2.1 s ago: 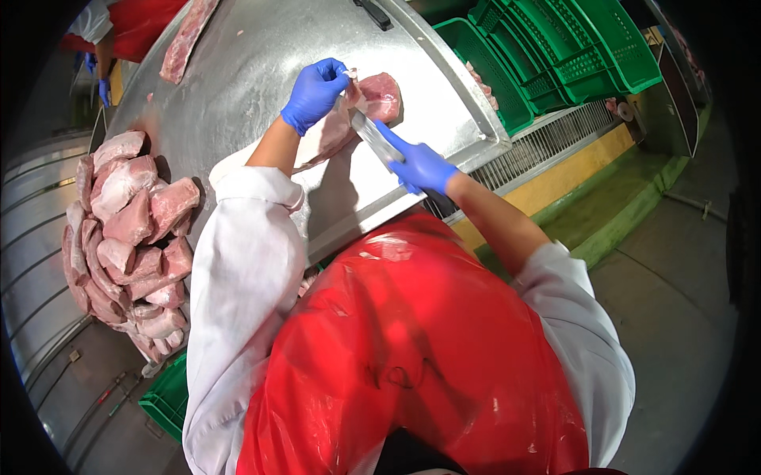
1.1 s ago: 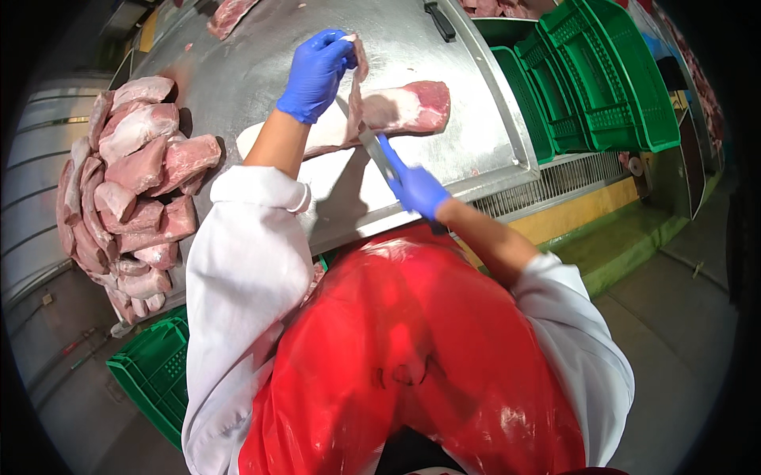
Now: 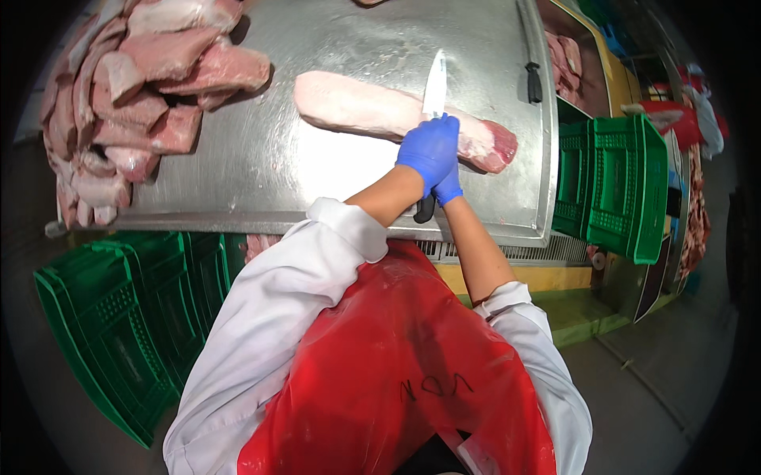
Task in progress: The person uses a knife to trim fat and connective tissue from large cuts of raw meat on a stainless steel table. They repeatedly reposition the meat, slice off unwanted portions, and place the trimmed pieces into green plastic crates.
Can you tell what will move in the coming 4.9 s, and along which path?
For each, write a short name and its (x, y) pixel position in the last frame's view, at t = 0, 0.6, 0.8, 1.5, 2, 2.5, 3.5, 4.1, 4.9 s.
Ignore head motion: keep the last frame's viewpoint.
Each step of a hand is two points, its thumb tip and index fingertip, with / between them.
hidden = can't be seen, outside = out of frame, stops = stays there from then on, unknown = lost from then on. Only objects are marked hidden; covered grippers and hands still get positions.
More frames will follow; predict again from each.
large black-handled butcher knife: (433, 119) (388, 147) (371, 117) (313, 118) (326, 153) (534, 221) (470, 140) (343, 109) (377, 109)
long pale strip of fat: (445, 115) (396, 108) (375, 99) (329, 74) (578, 21) (621, 144) hidden hidden hidden
left hand: (446, 142)/(443, 132) (452, 125)/(451, 114) (451, 108)/(449, 95) (465, 74)/(459, 55) unknown
right hand: (416, 166)/(420, 149) (381, 171)/(389, 152) (362, 150)/(373, 131) (305, 147)/(330, 112) (326, 166)/(335, 119) (522, 232)/(546, 213) (469, 159)/(476, 119) (369, 111)/(336, 98) (413, 98)/(369, 101)

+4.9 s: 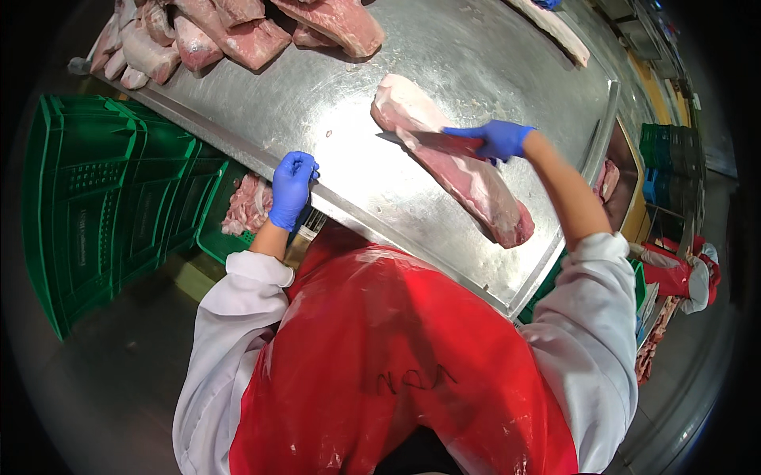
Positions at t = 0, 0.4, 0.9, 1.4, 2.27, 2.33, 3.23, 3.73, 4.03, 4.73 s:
large black-handled butcher knife: (449, 144) (538, 154) (428, 145) (466, 165) (494, 211) (497, 214) (526, 220) (493, 228) (516, 277) (518, 222)
long pork loin: (449, 160) (449, 160) (449, 160) (449, 160) (449, 160) (452, 159) (477, 165) stops
small scrap of fat: (407, 139) (426, 142) (402, 149) (241, 172) hidden hidden hidden hidden hidden hidden
thin pink meat trimming: hidden hidden hidden hidden hidden hidden (458, 192) (454, 188) (447, 194) (239, 197)
left hand: (312, 159)/(312, 159) (424, 148)/(413, 141) (404, 150)/(400, 149) (244, 170)/(242, 170) (347, 130)/(340, 100) (386, 133)/(394, 109) (452, 189)/(445, 192) (454, 190)/(449, 196) (440, 189)/(435, 193) (236, 199)/(236, 198)
right hand: (484, 155)/(447, 134) (545, 178)/(535, 137) (457, 163)/(439, 134) (490, 180)/(466, 155) (507, 225)/(493, 197) (516, 233)/(503, 209) (522, 246)/(536, 215) (506, 240)/(492, 208) (529, 302)/(524, 275) (504, 234)/(528, 220)

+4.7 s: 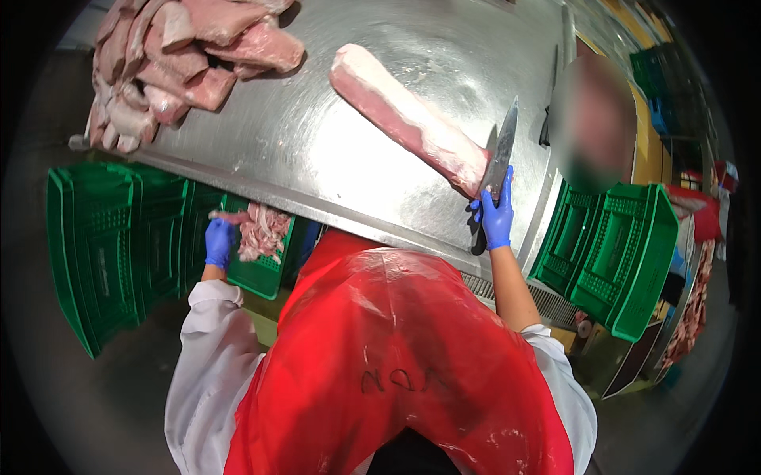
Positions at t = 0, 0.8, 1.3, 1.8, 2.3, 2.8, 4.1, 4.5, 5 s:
large black-handled butcher knife: (496, 175) (481, 213) (470, 197) (446, 194) (507, 210) (454, 177) (426, 149) (412, 153) (396, 186)
long pork loin: (409, 120) (416, 137) (419, 144) (421, 145) (403, 127) stops
long strip of fat streaked with meat: hidden hidden hidden hidden hidden (462, 110) (447, 96) (422, 85) (399, 75)
left hand: (230, 219)/(230, 218) (391, 138)/(399, 112) (401, 146)/(416, 123) (403, 147)/(418, 125) (476, 151)/(469, 134) (460, 117)/(449, 116) (457, 73)/(455, 80) (423, 46)/(427, 54) (397, 32)/(400, 39)
right hand: (483, 191)/(507, 170) (471, 227)/(500, 207) (455, 203)/(489, 191) (438, 192)/(469, 180) (493, 214)/(523, 205) (449, 190)/(470, 160) (423, 140)/(442, 113) (409, 166)/(426, 131) (392, 208)/(405, 173)

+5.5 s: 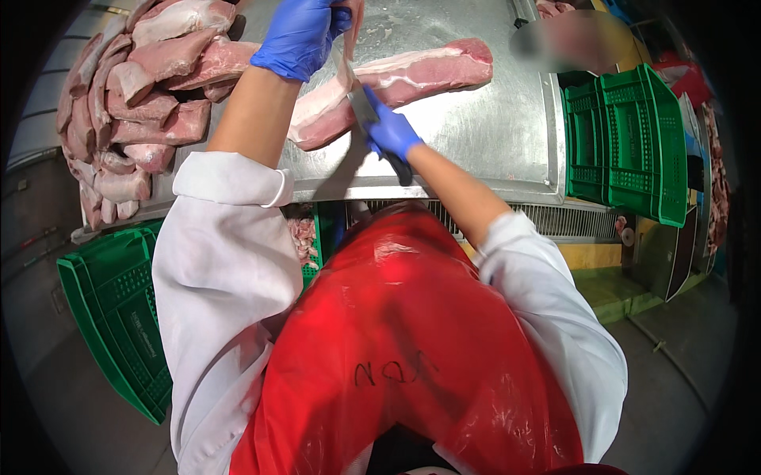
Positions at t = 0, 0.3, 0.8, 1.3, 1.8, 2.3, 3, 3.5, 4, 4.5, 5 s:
large black-handled butcher knife: (367, 119) (367, 148) (332, 112) (308, 153) (322, 145) (577, 183) (491, 174) (453, 130) (504, 148) (531, 157) (486, 175)
long strip of fat streaked with meat: (351, 38) (330, 43) (301, 29) (254, 12) outside (390, 144) (373, 158) (375, 166) (356, 149) (355, 31) (355, 160)
small rounded meat offcut: hidden hidden hidden hidden hidden hidden hidden (455, 113) (478, 116) (487, 120) (487, 120)
right hand: (368, 124)/(370, 87) (361, 153)/(365, 114) (322, 114)/(330, 78) (303, 164)/(309, 124) (338, 163)/(332, 127) (565, 194)/(575, 180) (505, 192)/(497, 171) (467, 149)/(460, 125) (516, 169)/(513, 146) (540, 178)/(530, 170) (495, 174)/(487, 155)

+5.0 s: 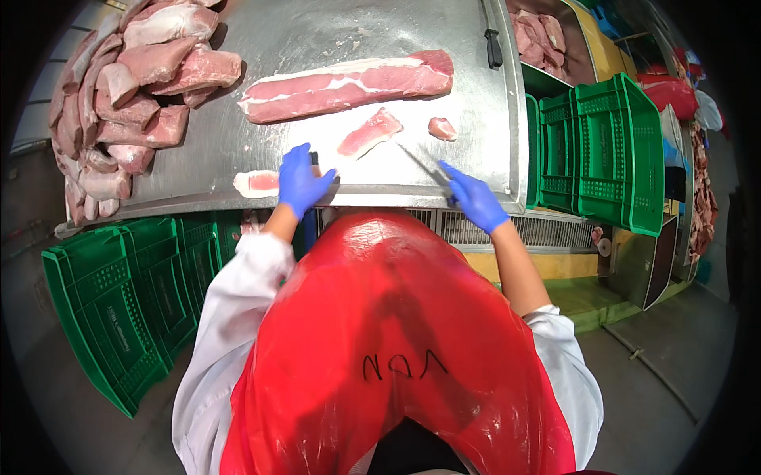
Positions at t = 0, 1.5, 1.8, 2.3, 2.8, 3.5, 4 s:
large black-handled butcher knife: (442, 183) (458, 177) (522, 195) (548, 238) (502, 132) (388, 78) (382, 87)
long strip of fat streaked with meat: (319, 167) (263, 129) (466, 14) (536, 144) hidden hidden hidden
small rounded meat offcut: (441, 128) (441, 128) (441, 128) (426, 130) (222, 186) hidden hidden
flat pink meat offcut: (370, 133) (378, 110) (388, 114) (388, 114) (235, 194) hidden hidden
left hand: (329, 168)/(309, 149) (266, 121)/(273, 122) (518, 17)/(528, 10) (422, 141)/(428, 132) (226, 183)/(222, 181) (214, 245)/(199, 248) (211, 206)/(200, 199)
right hand: (451, 183)/(445, 164) (472, 194)/(464, 175) (526, 214)/(520, 199) (542, 255)/(535, 248) (500, 162)/(497, 155) (412, 85)/(387, 69) (409, 99)/(388, 80)

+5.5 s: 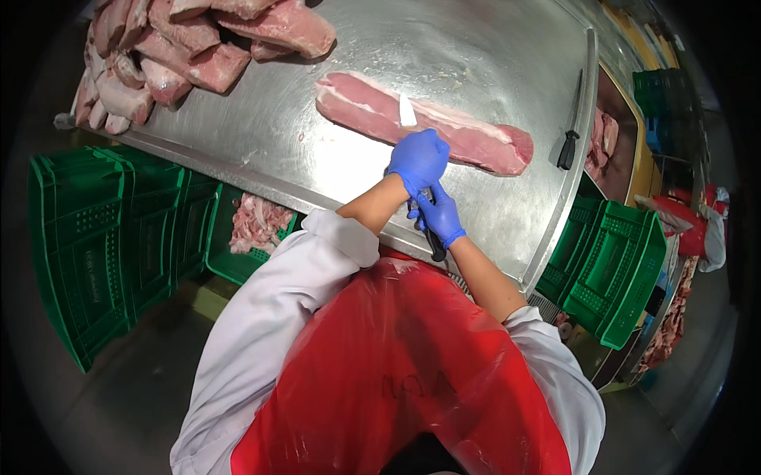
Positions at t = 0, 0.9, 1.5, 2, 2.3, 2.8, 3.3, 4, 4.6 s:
large black-handled butcher knife: (420, 172) (408, 143) (447, 154) (363, 172) (353, 151) (354, 147) (332, 160) (517, 171) (501, 169)
long pork loin: (422, 123) (422, 123) (422, 123) (422, 123) (422, 123) (422, 123) (422, 123) (423, 134) (425, 148)
short sliver of meat and sinew: hidden hidden (316, 111) (314, 111) (314, 116) (311, 126) (208, 125) hidden hidden
left hand: (440, 142)/(432, 147) (219, 217)/(213, 222) (365, 126)/(357, 113) (348, 118)/(342, 120) (347, 123)/(345, 122) (357, 130)/(353, 128) (183, 160)/(181, 160) (334, 135)/(334, 104) (387, 169)/(384, 142)
right hand: (418, 193)/(423, 171) (419, 162)/(419, 130) (442, 175)/(462, 144) (360, 189)/(376, 156) (353, 167)/(364, 133) (352, 182)/(360, 157) (333, 178)/(343, 139) (516, 187)/(526, 160) (497, 171)/(515, 148)

